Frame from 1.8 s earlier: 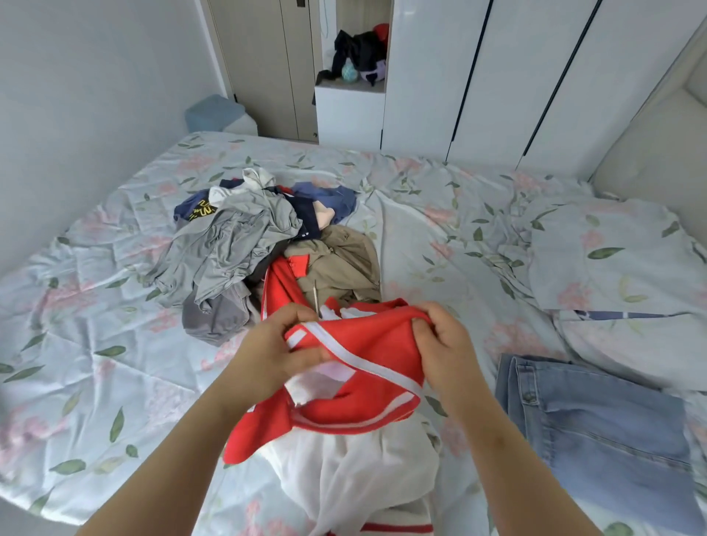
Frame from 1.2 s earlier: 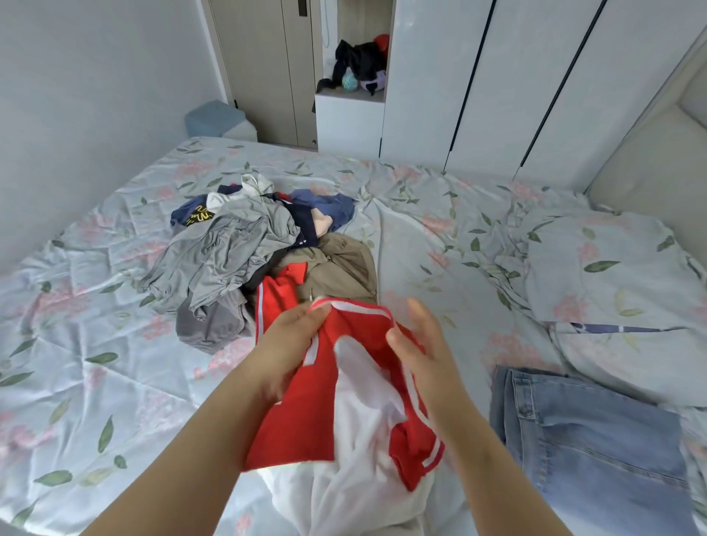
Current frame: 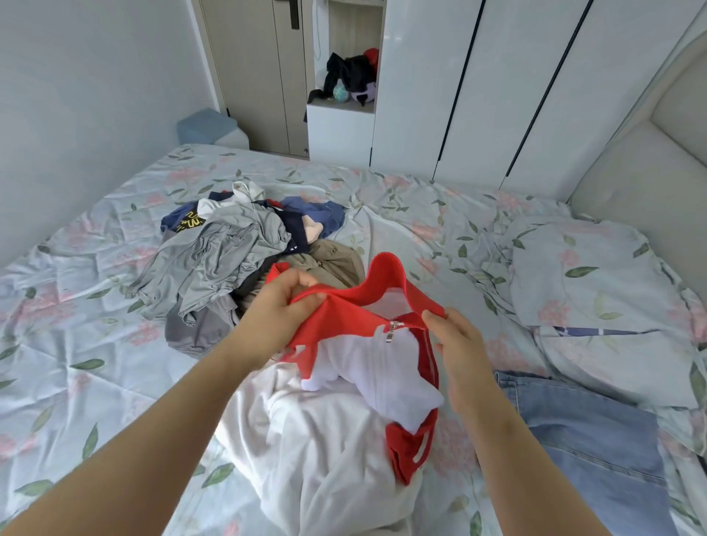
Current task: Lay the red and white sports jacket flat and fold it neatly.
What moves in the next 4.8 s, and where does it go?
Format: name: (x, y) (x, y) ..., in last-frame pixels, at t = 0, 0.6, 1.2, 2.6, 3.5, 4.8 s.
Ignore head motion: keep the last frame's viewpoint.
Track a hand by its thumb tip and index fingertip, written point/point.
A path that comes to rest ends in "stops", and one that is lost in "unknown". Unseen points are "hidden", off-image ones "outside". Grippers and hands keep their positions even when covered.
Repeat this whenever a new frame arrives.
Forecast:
red and white sports jacket: (365, 354) (333, 368) (365, 343) (93, 503) (280, 379) (298, 376)
left hand: (319, 293)/(320, 295) (315, 271)/(339, 272) (311, 319)/(323, 322) (26, 261)/(63, 261) (281, 304)/(280, 280) (309, 383)/(312, 369)
right hand: (418, 310)/(419, 328) (344, 368)/(334, 353) (412, 306)/(421, 294) (262, 355)/(241, 318) (364, 326)/(376, 308) (385, 381)/(395, 362)

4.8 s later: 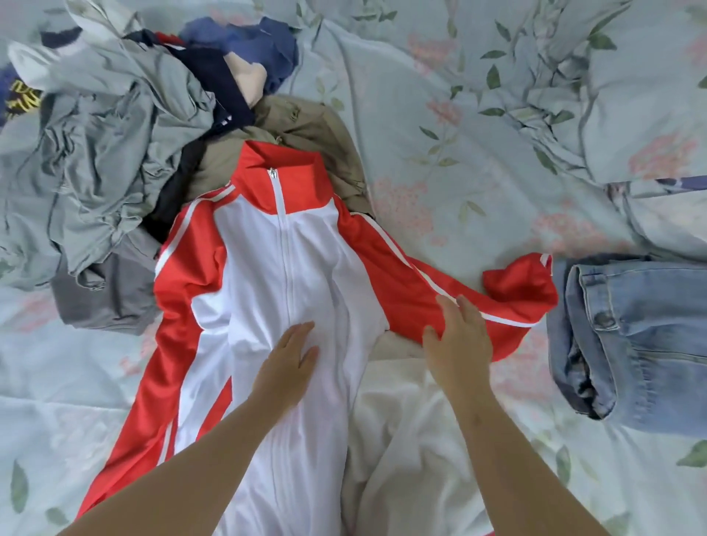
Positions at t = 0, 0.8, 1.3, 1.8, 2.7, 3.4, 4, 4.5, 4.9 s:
red and white sports jacket: (293, 343) (280, 331) (252, 301) (248, 304) (233, 298) (209, 306) (171, 306) (158, 316) (251, 329)
left hand: (313, 344)/(311, 318) (154, 346)/(154, 341) (1, 301)/(0, 291) (60, 286)/(40, 268) (47, 372)/(28, 351) outside outside outside (239, 273)/(250, 210)
right hand: (433, 325)/(440, 291) (246, 333)/(257, 304) (218, 314)/(234, 287) (212, 208)/(201, 185) (168, 266)/(178, 243) (149, 290)/(163, 258) (149, 290)/(164, 258) (171, 286)/(189, 253) (335, 222)/(318, 229)

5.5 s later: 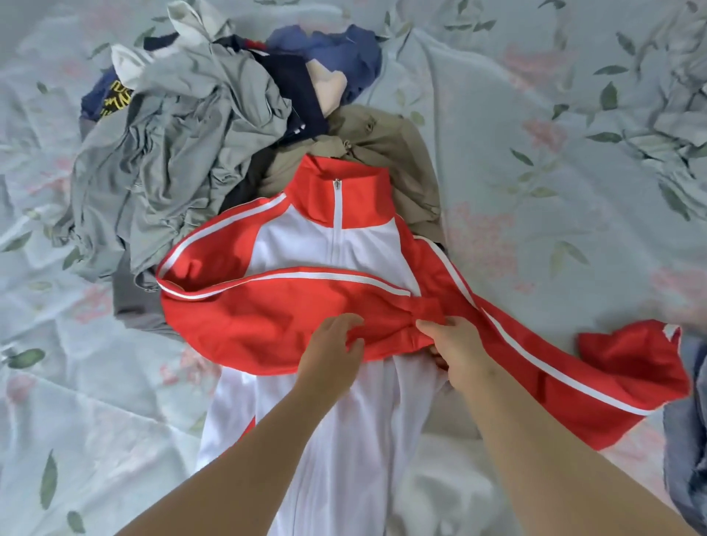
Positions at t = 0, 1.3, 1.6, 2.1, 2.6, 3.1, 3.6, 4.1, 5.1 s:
left hand: (356, 340)/(361, 318) (224, 305)/(231, 304) (247, 285)/(236, 280) (313, 286)/(315, 254) (398, 326)/(395, 280) (424, 348)/(429, 317) (395, 289)/(398, 286) (415, 336)/(420, 331) (270, 276)/(273, 294)
right hand: (415, 317)/(417, 330) (493, 325)/(508, 342) (491, 318)/(496, 324) (510, 318)/(508, 298) (541, 373)/(552, 342) (585, 335)/(582, 341) (547, 331)/(525, 305) (521, 351)/(535, 341) (365, 348)/(353, 332)

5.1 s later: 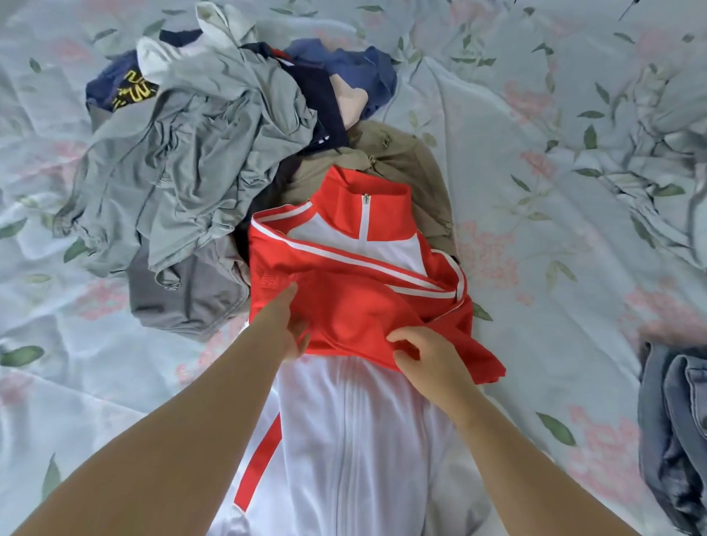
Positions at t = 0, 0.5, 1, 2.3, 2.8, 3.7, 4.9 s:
red and white sports jacket: (353, 365) (347, 356) (350, 351) (352, 370) (351, 387) (323, 426) (341, 510)
left hand: (304, 279)/(304, 297) (152, 264)/(161, 248) (176, 274)/(174, 257) (290, 343)/(292, 315) (221, 388)/(223, 394) (201, 504)/(206, 496) outside
right hand: (397, 350)/(384, 335) (430, 314)/(426, 291) (476, 295)/(466, 277) (436, 358)/(455, 342) (473, 373)/(479, 384) (430, 460)/(414, 452) outside

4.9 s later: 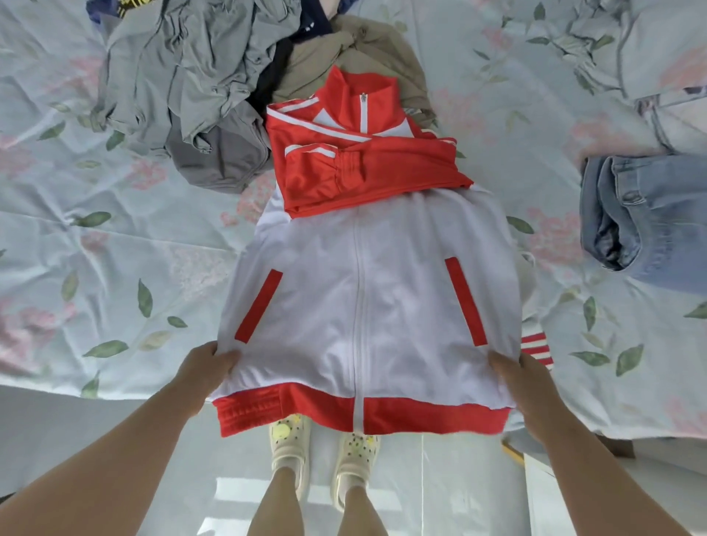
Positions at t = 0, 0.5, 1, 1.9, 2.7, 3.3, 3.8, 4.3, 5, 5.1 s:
red and white sports jacket: (365, 265) (370, 240) (377, 179) (364, 183) (249, 291) (246, 307) (252, 311) (243, 317) (252, 323) (254, 333)
right hand: (488, 354)/(490, 357) (507, 295)/(505, 281) (529, 81)/(556, 69) (431, 158)/(442, 166) (282, 295)/(292, 299) (310, 249)/(311, 261) (296, 290)/(343, 302) (216, 342)/(229, 347) (225, 358)/(239, 355) (235, 358)/(248, 357)

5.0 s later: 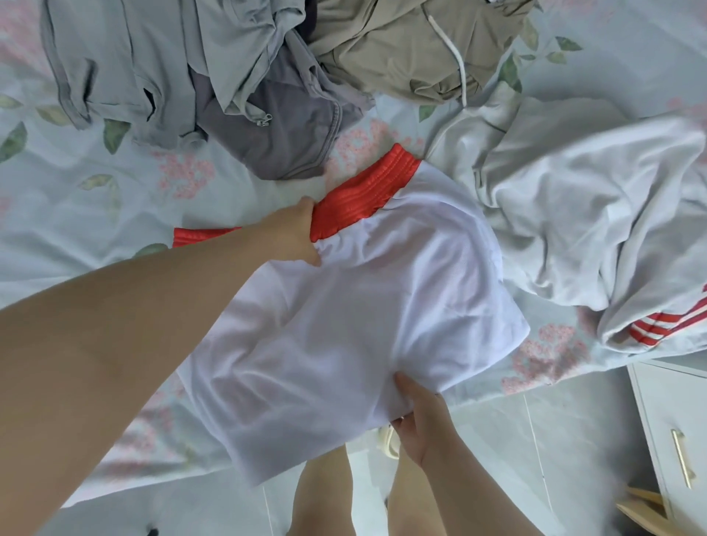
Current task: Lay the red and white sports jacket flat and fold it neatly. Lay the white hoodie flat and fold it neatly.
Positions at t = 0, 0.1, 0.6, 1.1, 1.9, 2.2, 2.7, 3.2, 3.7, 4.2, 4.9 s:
red and white sports jacket: (348, 315) (355, 325) (368, 240) (335, 338) (361, 308) (536, 158) outside outside stops
white hoodie with red stripes: (585, 216) (585, 216) (585, 216) (585, 216) (585, 216) (585, 216) (585, 216) (585, 216) (585, 216) (622, 199) hidden
left hand: (320, 265)/(312, 221) (323, 275)/(317, 240) (223, 211)/(230, 151) (233, 396)/(230, 393) (256, 311)/(236, 314) (481, 110)/(422, 120) outside outside (634, 196)/(605, 128) (586, 172)/(579, 170) unknown
right hand: (388, 377)/(390, 365) (400, 373)/(399, 364) (536, 219)/(505, 200) (427, 334)/(427, 337) (455, 268)/(466, 276) outside outside outside outside (690, 183)/(684, 183) unknown

